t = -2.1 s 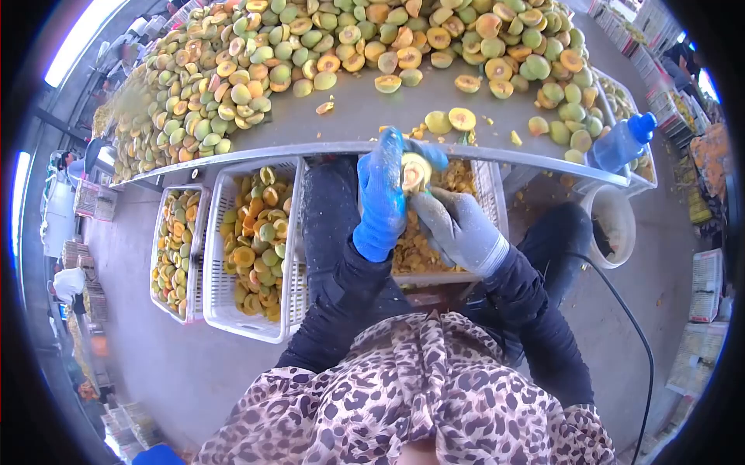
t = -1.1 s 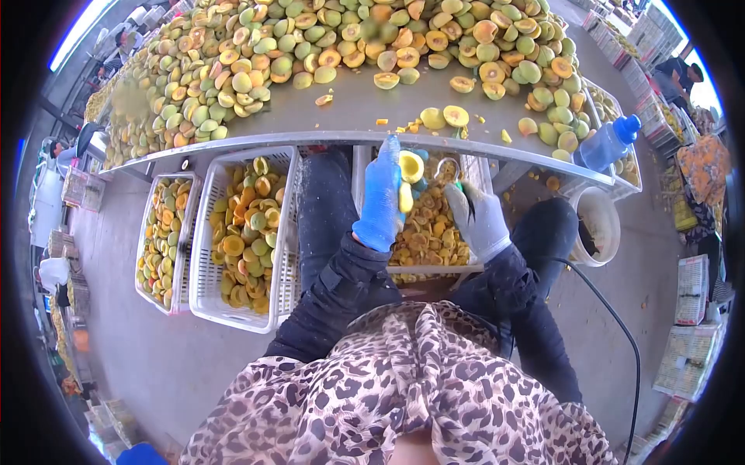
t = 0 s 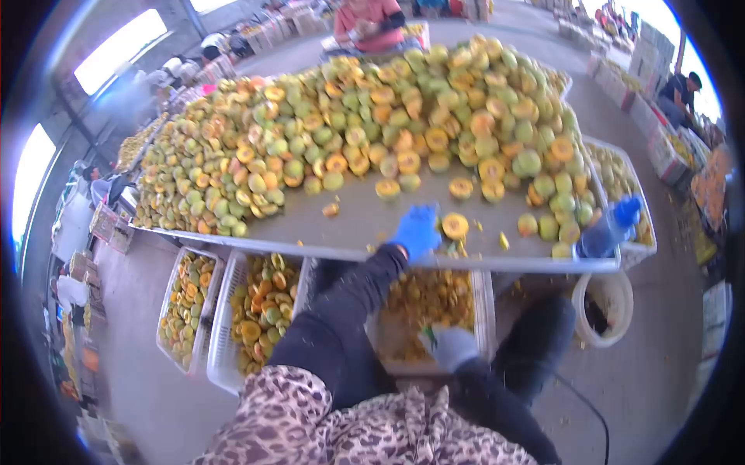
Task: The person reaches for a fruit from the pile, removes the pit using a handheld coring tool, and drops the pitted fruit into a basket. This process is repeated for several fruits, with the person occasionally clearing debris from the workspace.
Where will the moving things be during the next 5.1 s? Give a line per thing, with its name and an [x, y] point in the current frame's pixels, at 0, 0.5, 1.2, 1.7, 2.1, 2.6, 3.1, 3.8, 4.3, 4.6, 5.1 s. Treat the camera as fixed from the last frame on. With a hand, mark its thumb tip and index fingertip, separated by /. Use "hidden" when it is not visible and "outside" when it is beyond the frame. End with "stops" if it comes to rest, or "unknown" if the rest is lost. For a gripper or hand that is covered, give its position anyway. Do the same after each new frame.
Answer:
green-handled coring tool: [428, 335] [430, 290] [425, 348] [414, 312] [433, 320] [444, 324] [419, 312] [423, 359] [432, 313] [425, 301] [424, 327]
peach half: [421, 249] [414, 273] [396, 296] [391, 318] hidden hidden hidden hidden hidden hidden hidden
peach half: [455, 226] [455, 226] [455, 226] [455, 226] [455, 226] [463, 219] [418, 292] [420, 301] [394, 301] [395, 325] hidden
left hand: [436, 233]/[436, 204] [392, 254]/[429, 255] [375, 280]/[406, 286] [375, 301]/[376, 308] [316, 296]/[307, 291] [467, 224]/[462, 209] [390, 263]/[430, 270] [394, 270]/[425, 274] [376, 287]/[407, 290] [385, 303]/[398, 313] [429, 204]/[420, 189]
right hand: [421, 336]/[436, 339] [424, 303]/[423, 309] [427, 324]/[425, 350] [406, 314]/[422, 315] [429, 318]/[442, 322] [440, 329]/[451, 332] [422, 316]/[423, 325] [425, 335]/[418, 374] [427, 317]/[443, 315] [429, 308]/[444, 307] [420, 329]/[434, 333]

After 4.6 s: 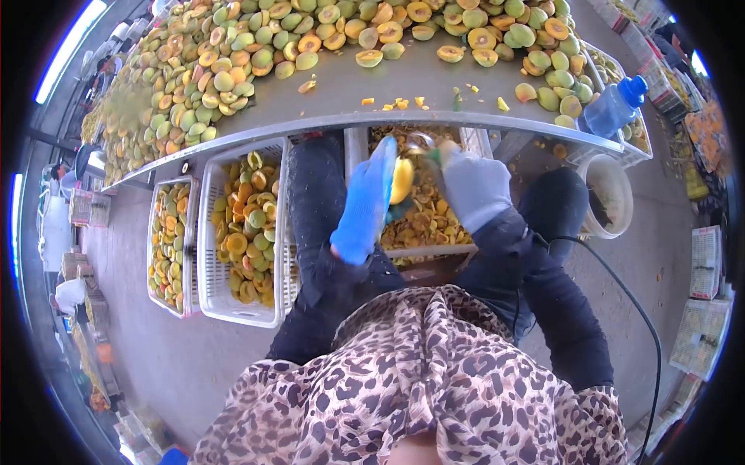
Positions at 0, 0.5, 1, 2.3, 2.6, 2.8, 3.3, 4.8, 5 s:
green-handled coring tool: [431, 153] [428, 196] [457, 171] [466, 208] [463, 160] [444, 153] [432, 196] [418, 167] [427, 205]
peach half: [449, 53] [449, 53] [459, 63] [451, 152] [408, 150] [418, 160] hidden hidden hidden
peach half: [369, 57] [369, 57] [369, 57] [369, 57] [369, 57] [369, 57] [369, 57] [403, 145] [401, 155]
left hand: [387, 146]/[402, 165] [421, 54]/[409, 44] [464, 57]/[464, 57] [448, 134]/[463, 133] [384, 122]/[403, 121] [408, 133]/[412, 129] [298, 104]/[292, 92] [361, 99]/[413, 115] [358, 108]/[414, 123]
right hand: [436, 162]/[453, 161] [425, 198]/[439, 204] [454, 172]/[459, 173] [462, 177]/[465, 234] [452, 166]/[460, 172] [440, 160]/[461, 167] [426, 196]/[442, 202] [406, 164]/[405, 188] [420, 170]/[419, 210]

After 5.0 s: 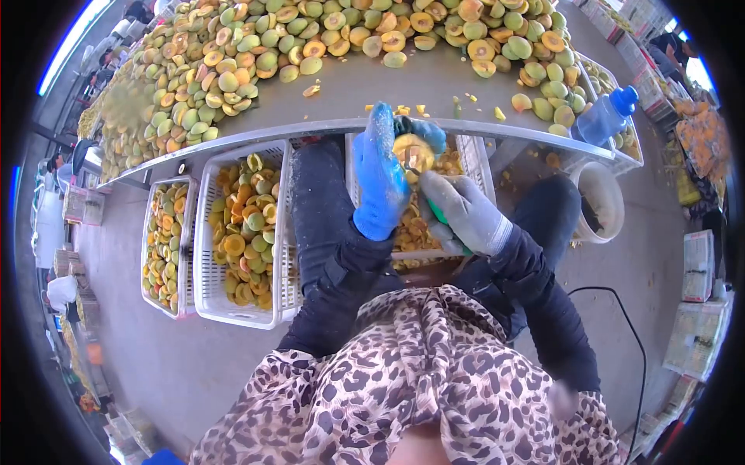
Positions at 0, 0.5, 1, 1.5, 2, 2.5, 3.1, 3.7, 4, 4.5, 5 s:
green-handled coring tool: [433, 203] [447, 228] [464, 171] [466, 171] [434, 205] [459, 106] [442, 189] [446, 204] [451, 205] [448, 159] [429, 212]
peach half: [411, 156] [433, 184] [398, 159] [367, 190] hidden hidden hidden hidden hidden hidden hidden
peach half: [395, 59] [395, 59] [395, 59] [395, 59] [397, 57] [415, 83] [420, 144] [424, 162] [391, 146] [393, 198] hidden
left hand: [373, 111]/[423, 127] [423, 131]/[442, 169] [374, 133]/[393, 129] [350, 158]/[344, 166] [408, 58]/[391, 43] [408, 48]/[433, 55] [384, 91]/[424, 114] [414, 128]/[432, 139] [371, 119]/[394, 119] [366, 160]/[374, 164] [321, 63]/[304, 52]
right hand: [428, 170]/[425, 209] [433, 191]/[441, 243] [453, 171]/[462, 189] [457, 173]/[468, 181] [430, 207]/[439, 203] [454, 112]/[451, 118] [429, 160]/[425, 189] [437, 176]/[449, 219] [443, 202]/[461, 205] [441, 161]/[456, 169] [422, 211]/[434, 213]

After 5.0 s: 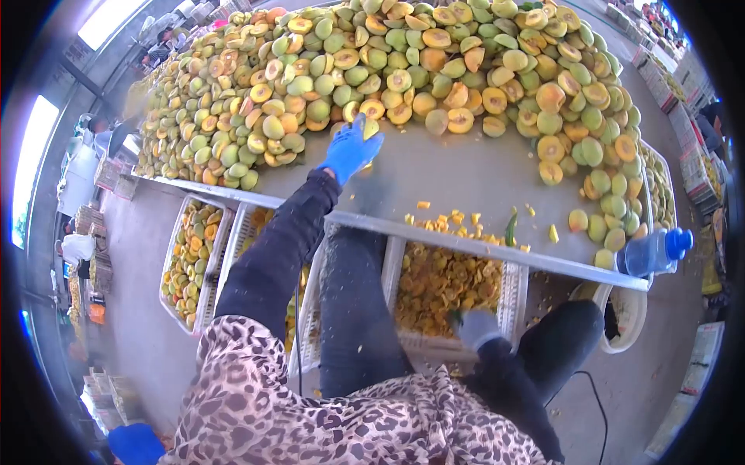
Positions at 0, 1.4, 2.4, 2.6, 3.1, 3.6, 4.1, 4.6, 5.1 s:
green-handled coring tool: [456, 317] [444, 314] [453, 379] [463, 367] [476, 302] [486, 311] [476, 308] [476, 307] [489, 284]
peach half: [369, 128] [434, 298] [447, 325] [454, 300] [439, 283] hidden hidden hidden hidden
peach half: hidden hidden hidden hidden hidden hidden hidden [550, 178] [438, 257]
left hand: [378, 138]/[360, 116] [434, 328]/[454, 285] [455, 312]/[473, 330] [445, 284]/[475, 301] [430, 281]/[446, 266] [306, 266]/[299, 259] [545, 118]/[530, 81] [526, 162]/[523, 145] [471, 243]/[487, 221]
right hand: [450, 317]/[461, 318] [437, 329]/[440, 328] [451, 353]/[443, 384] [465, 344]/[455, 383] [468, 310]/[485, 310] [482, 308]/[489, 312] [470, 309]/[476, 309] [474, 302]/[478, 307] [492, 293]/[481, 296]

